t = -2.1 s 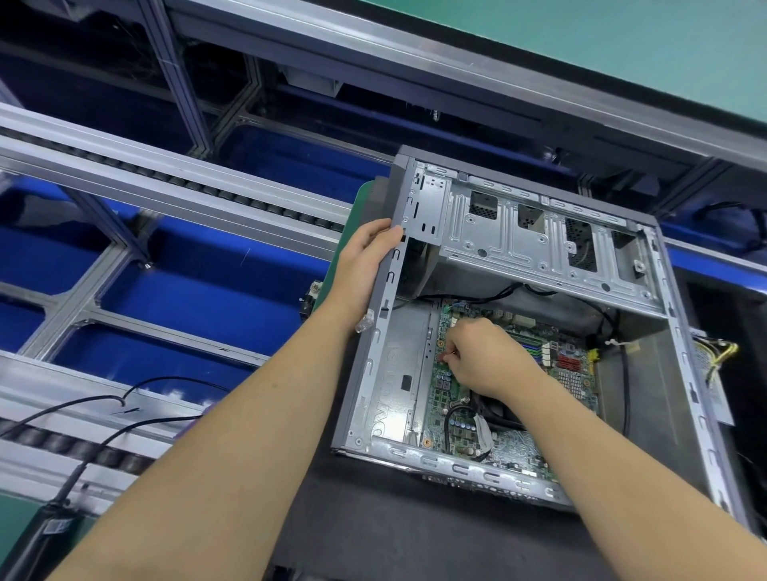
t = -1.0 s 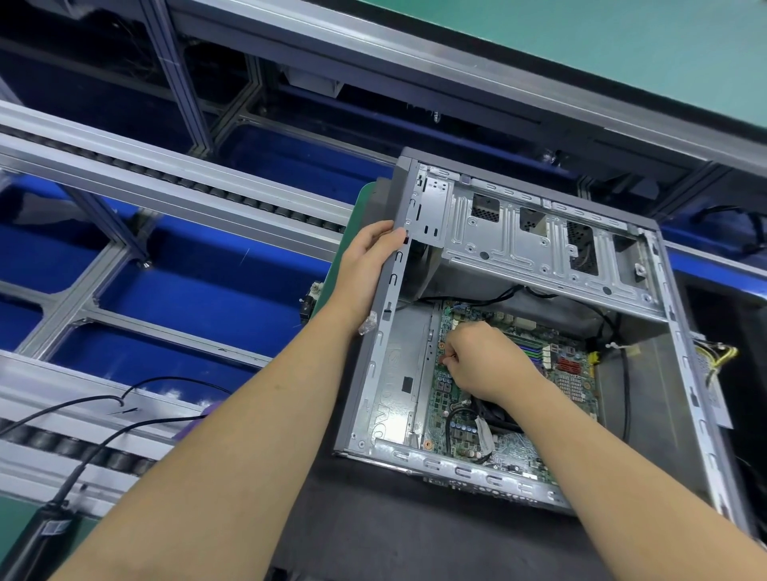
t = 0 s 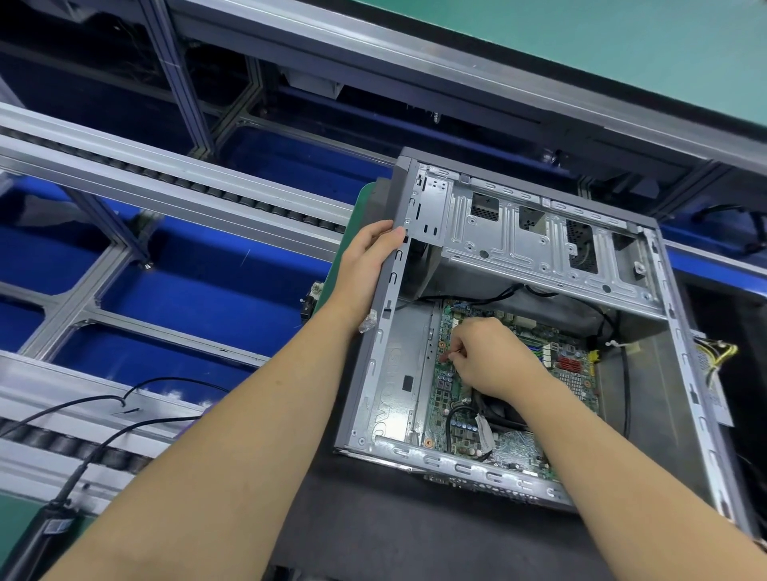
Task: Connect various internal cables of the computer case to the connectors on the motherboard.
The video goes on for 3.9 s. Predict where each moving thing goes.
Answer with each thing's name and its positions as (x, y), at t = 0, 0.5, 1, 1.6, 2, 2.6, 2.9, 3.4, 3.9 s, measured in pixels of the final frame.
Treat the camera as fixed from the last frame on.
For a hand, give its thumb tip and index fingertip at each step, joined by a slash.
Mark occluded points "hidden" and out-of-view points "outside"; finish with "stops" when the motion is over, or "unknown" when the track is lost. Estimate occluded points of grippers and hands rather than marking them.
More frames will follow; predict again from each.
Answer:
thin multicolored wire with small connector: (449, 352) (448, 354) (448, 354) (452, 336) (464, 328) stops
left hand: (399, 237)/(398, 228) (399, 236)/(398, 227) (399, 235)/(399, 226) (408, 211)/(414, 176) (452, 331)/(454, 332) (451, 299)/(461, 298) (445, 292)/(460, 291) (454, 299)/(464, 299) (485, 256)/(482, 267)
right hand: (458, 352)/(461, 361) (451, 352)/(464, 362) (449, 353)/(458, 361) (454, 341)/(457, 343) (465, 342)/(466, 334) (458, 335)/(464, 325) (462, 343)/(458, 321) (458, 341)/(461, 323) (462, 326)/(460, 332)

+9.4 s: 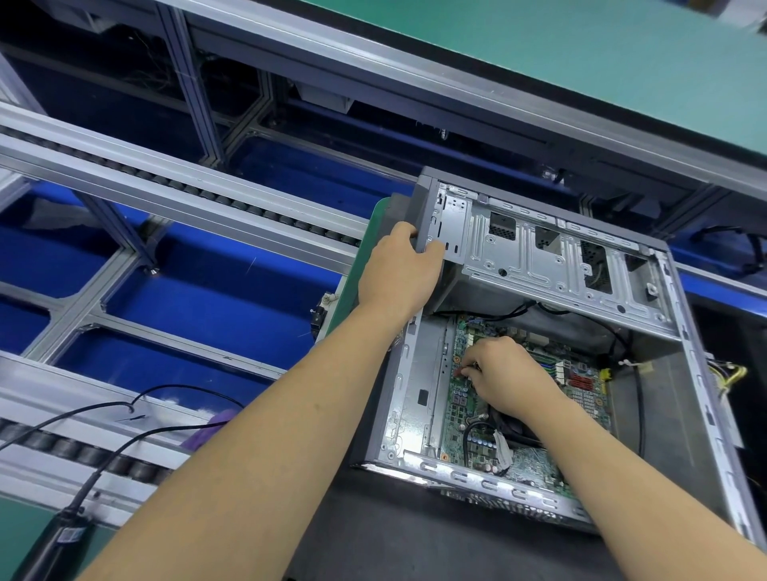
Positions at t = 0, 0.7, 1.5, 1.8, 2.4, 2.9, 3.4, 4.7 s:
left hand: (435, 241)/(422, 232) (435, 241)/(425, 234) (435, 240)/(422, 231) (434, 240)/(421, 231) (434, 240)/(421, 231) (434, 240)/(421, 230) (431, 240)/(419, 232) (489, 285)/(488, 286)
right hand: (464, 365)/(463, 370) (465, 364)/(463, 370) (467, 367)/(468, 376) (467, 369)/(470, 376) (465, 365)/(469, 375) (460, 367)/(468, 371) (465, 369)/(466, 370) (540, 324)/(524, 337)

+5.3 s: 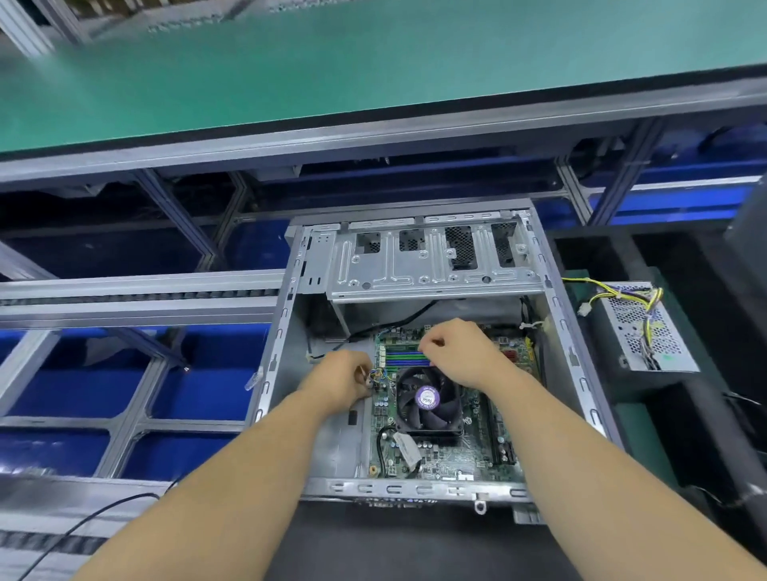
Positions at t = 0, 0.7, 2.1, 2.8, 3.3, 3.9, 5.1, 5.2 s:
left hand: (366, 394)/(368, 383) (374, 388)/(370, 388) (431, 369)/(413, 372) (451, 332)/(445, 346) (661, 316)/(649, 322) (719, 415)/(706, 413) outside/(738, 328) (753, 285)/(729, 293)
right hand: (432, 346)/(434, 355) (427, 346)/(429, 358) (433, 377)/(468, 388) (470, 344)/(464, 345) (660, 337)/(636, 327) outside (758, 338)/outside (750, 297)/outside

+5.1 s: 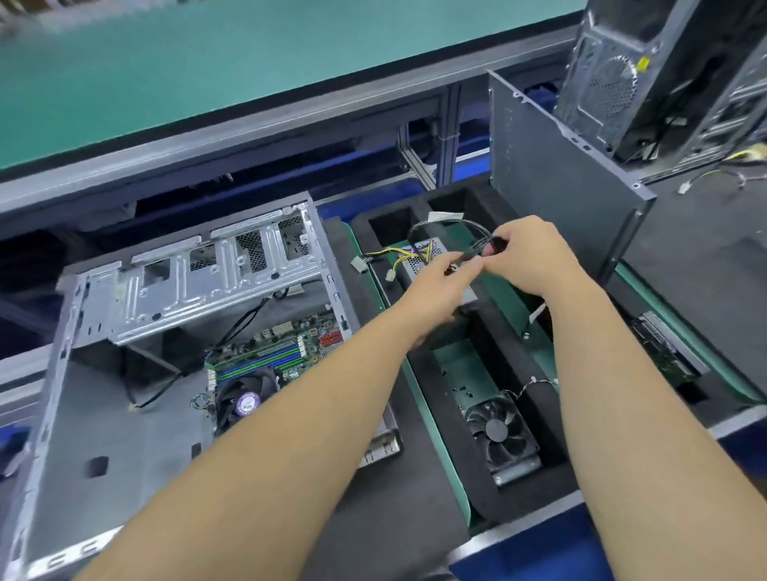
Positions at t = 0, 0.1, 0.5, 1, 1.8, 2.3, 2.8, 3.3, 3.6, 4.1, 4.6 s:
black cable with white label: (461, 242) (442, 217) (188, 189) (228, 235) (267, 213) (143, 359) (218, 370) (213, 383) (218, 382) (219, 375) (224, 368)
left hand: (478, 259)/(469, 259) (444, 224)/(446, 234) (205, 172)/(266, 217) (232, 231)/(244, 270) (272, 207)/(266, 251) (182, 364)/(140, 399) (213, 346)/(222, 348) (207, 345)/(225, 349) (208, 342)/(220, 347) (203, 339)/(211, 331) (222, 351)/(228, 340)
right hand: (478, 262)/(493, 267) (451, 234)/(472, 249) (208, 188)/(268, 203) (287, 204)/(293, 242) (362, 205)/(358, 221) (213, 283)/(207, 291) (261, 323)/(248, 327) (248, 303)/(243, 340) (255, 305)/(241, 322) (283, 296)/(263, 322) (280, 318)/(278, 345)

